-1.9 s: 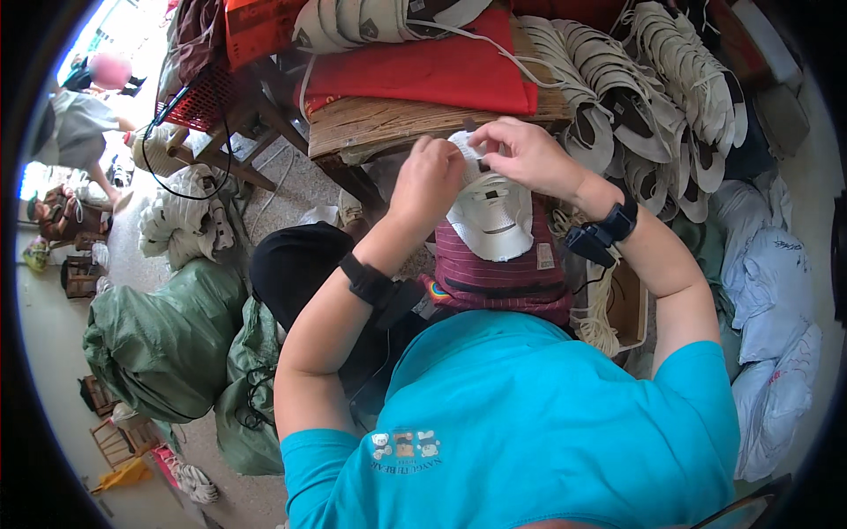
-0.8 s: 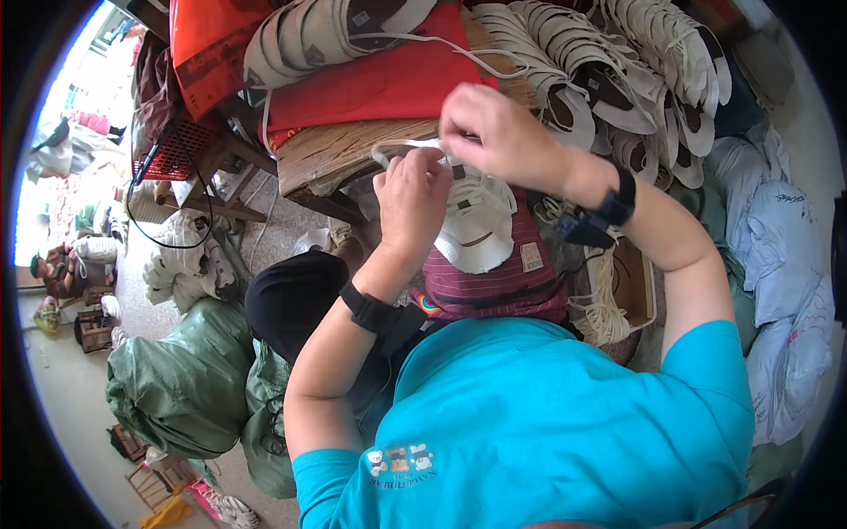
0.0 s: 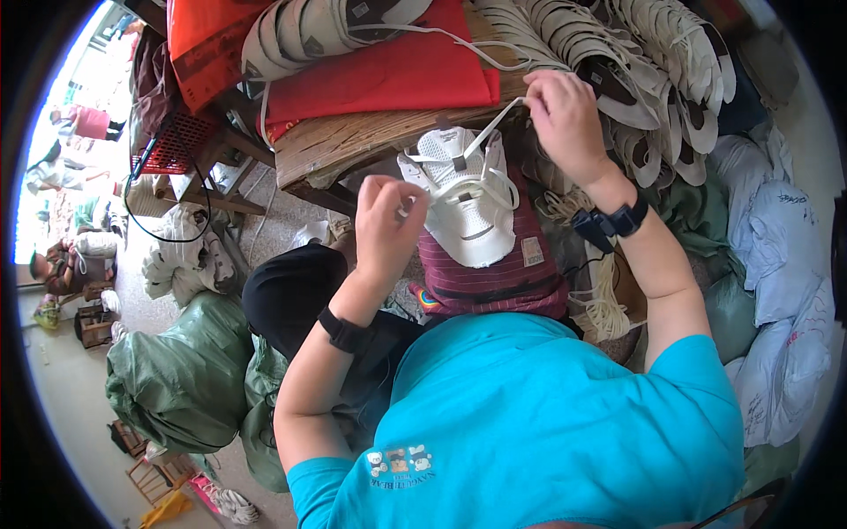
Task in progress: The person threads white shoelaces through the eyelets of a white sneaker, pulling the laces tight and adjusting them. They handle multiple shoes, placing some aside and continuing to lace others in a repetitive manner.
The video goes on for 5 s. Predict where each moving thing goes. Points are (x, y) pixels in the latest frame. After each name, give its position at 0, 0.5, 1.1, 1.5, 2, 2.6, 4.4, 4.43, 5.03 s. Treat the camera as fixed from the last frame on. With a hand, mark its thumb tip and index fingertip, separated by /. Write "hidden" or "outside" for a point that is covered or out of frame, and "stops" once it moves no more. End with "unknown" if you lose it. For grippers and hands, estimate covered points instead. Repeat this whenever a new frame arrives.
left hand: (425, 199)/(417, 192) (417, 218)/(409, 214) (423, 167)/(414, 147) (419, 175)/(411, 165) (261, 197)/(260, 180) (272, 220)/(275, 206) (320, 189)/(320, 175) (337, 181)/(337, 170) (418, 182)/(410, 174)
right hand: (530, 98)/(533, 94) (578, 67)/(580, 67) (525, 141)/(522, 124) (495, 188)/(502, 174) (488, 151)/(486, 139) (462, 156)/(473, 158) (541, 134)/(536, 120) (531, 134)/(526, 123) (492, 158)/(496, 151)

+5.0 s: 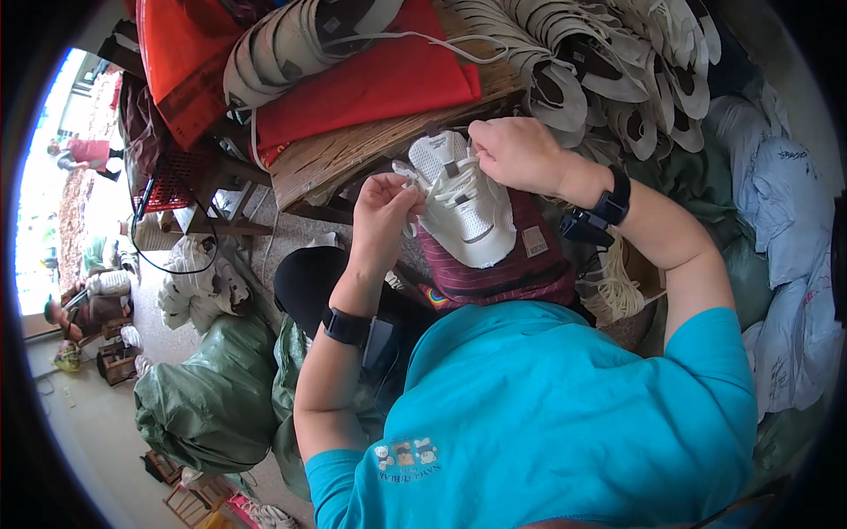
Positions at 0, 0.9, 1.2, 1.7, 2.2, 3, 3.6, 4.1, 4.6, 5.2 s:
white sneaker upper: (463, 200) (465, 200) (465, 199) (474, 190) (467, 196) (468, 219) (461, 200) stops
white shoelace: (454, 183) (455, 183) (456, 183) (462, 178) (449, 175) (447, 205) (452, 175) stops
left hand: (413, 186)/(405, 180) (415, 179)/(417, 161) (406, 189)/(409, 174) (425, 174)/(421, 173) (409, 139)/(414, 150) (425, 165)/(432, 147) (332, 173)/(345, 177) (370, 168)/(387, 171) (393, 180)/(402, 188) (408, 182)/(404, 187)
right hand: (483, 153)/(486, 146) (486, 150)/(474, 139) (485, 155)/(481, 142) (468, 136)/(477, 145) (459, 137)/(469, 135) (412, 179)/(406, 175) (513, 92)/(506, 80) (493, 138)/(496, 136) (483, 144)/(473, 124) (487, 148)/(476, 141)

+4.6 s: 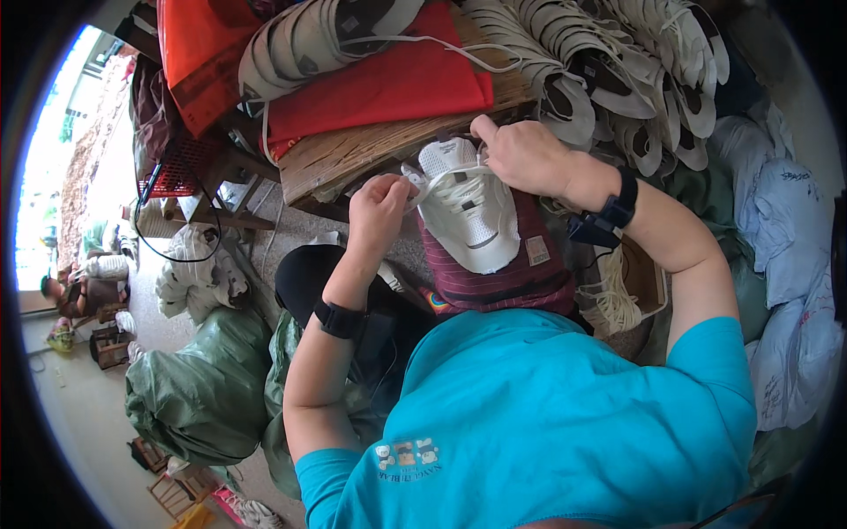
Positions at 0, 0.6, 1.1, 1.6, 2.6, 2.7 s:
left hand: (401, 183)/(409, 191) (415, 185)/(410, 190) (414, 181)/(410, 172) (426, 153)/(423, 157) (391, 207)/(391, 214) (395, 213)/(393, 221)
right hand: (491, 152)/(483, 131) (494, 156)/(485, 148) (478, 152)/(490, 154) (459, 138)/(467, 137) (478, 142)/(459, 157) (483, 140)/(462, 156)

